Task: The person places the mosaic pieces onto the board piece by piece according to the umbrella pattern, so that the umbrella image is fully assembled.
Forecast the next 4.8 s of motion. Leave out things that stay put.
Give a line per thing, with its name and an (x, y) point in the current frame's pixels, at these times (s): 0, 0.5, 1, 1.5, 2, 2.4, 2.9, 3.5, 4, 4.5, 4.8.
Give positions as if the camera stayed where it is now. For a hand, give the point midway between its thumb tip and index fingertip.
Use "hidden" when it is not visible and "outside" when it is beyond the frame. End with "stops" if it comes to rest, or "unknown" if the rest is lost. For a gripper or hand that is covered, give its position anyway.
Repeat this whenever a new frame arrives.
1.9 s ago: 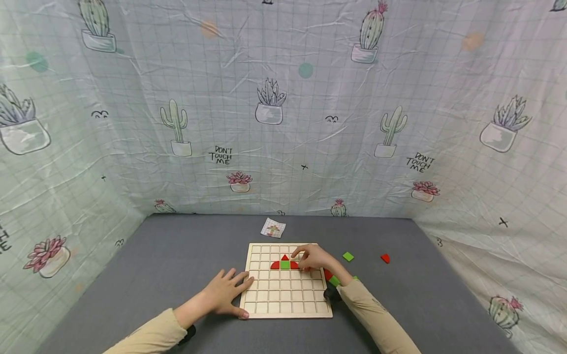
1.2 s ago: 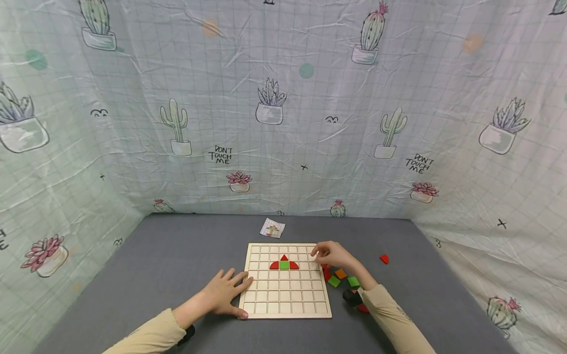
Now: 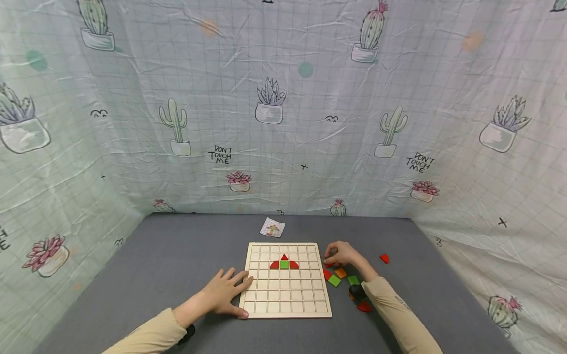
red quarter-circle mosaic piece: (328, 265) (328, 263) (328, 263) (322, 262) (309, 265) (295, 268) (279, 271) (267, 274) stops
right hand: (324, 261) (330, 263) (330, 264) (324, 264) (310, 267) (296, 271) (280, 273) (268, 276) stops

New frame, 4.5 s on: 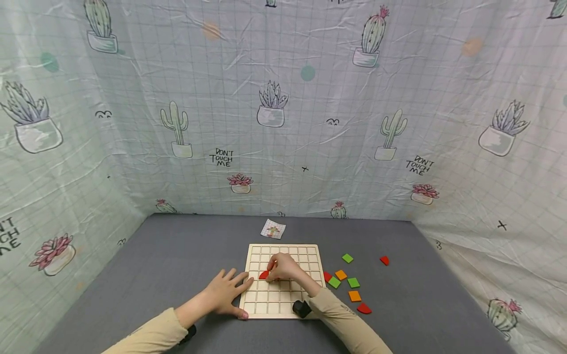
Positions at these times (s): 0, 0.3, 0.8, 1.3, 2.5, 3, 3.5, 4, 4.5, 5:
green square mosaic piece: (347, 259) (347, 259) (347, 259) (347, 259) (347, 259) (348, 259) (348, 259) (347, 259) (333, 261) (310, 267)
right hand: (266, 277) (266, 278) (276, 267) (313, 258) (347, 257) (347, 261) (348, 262) (348, 262) (334, 264) (311, 270)

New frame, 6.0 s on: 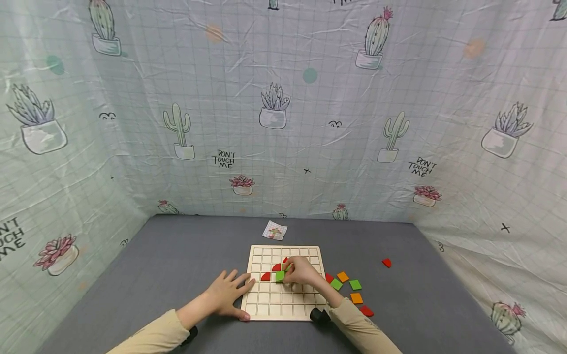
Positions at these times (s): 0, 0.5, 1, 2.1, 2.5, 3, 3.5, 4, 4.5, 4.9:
right hand: (283, 278) (279, 278) (277, 278) (288, 267) (314, 270) (344, 286) (357, 298) stops

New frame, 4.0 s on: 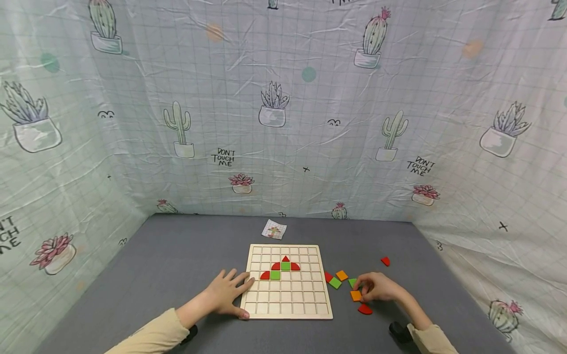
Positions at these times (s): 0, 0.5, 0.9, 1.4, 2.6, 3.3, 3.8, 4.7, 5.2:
orange square mosaic piece: (356, 295) (357, 294) (355, 291) (344, 283) (305, 272) (290, 274) stops
right hand: (356, 298) (358, 298) (359, 294) (345, 285) (306, 275) (291, 276) stops

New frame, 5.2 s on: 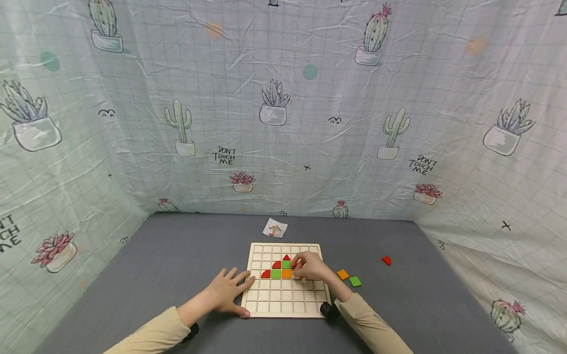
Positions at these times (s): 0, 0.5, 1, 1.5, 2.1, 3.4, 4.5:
green square mosaic piece: (355, 281) (355, 281) (355, 281) (355, 281) (355, 281) (355, 278) (330, 272)
right hand: (291, 273) (306, 272) (331, 272) (353, 277) (355, 282) (358, 280) (332, 274)

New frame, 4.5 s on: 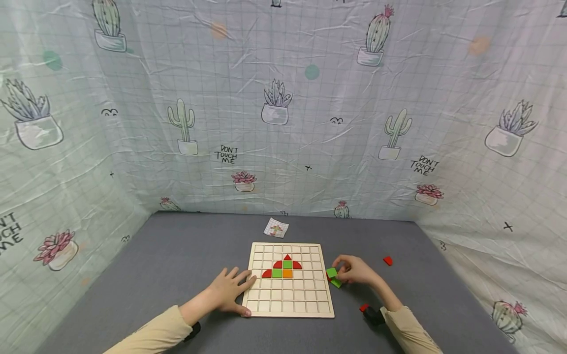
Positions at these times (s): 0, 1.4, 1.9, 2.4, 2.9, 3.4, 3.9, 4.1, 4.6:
green square mosaic piece: (331, 272) (301, 272) stops
right hand: (333, 274) (301, 274) (299, 275) (299, 275) (302, 272) (320, 271) (365, 266) (384, 264) (396, 262)

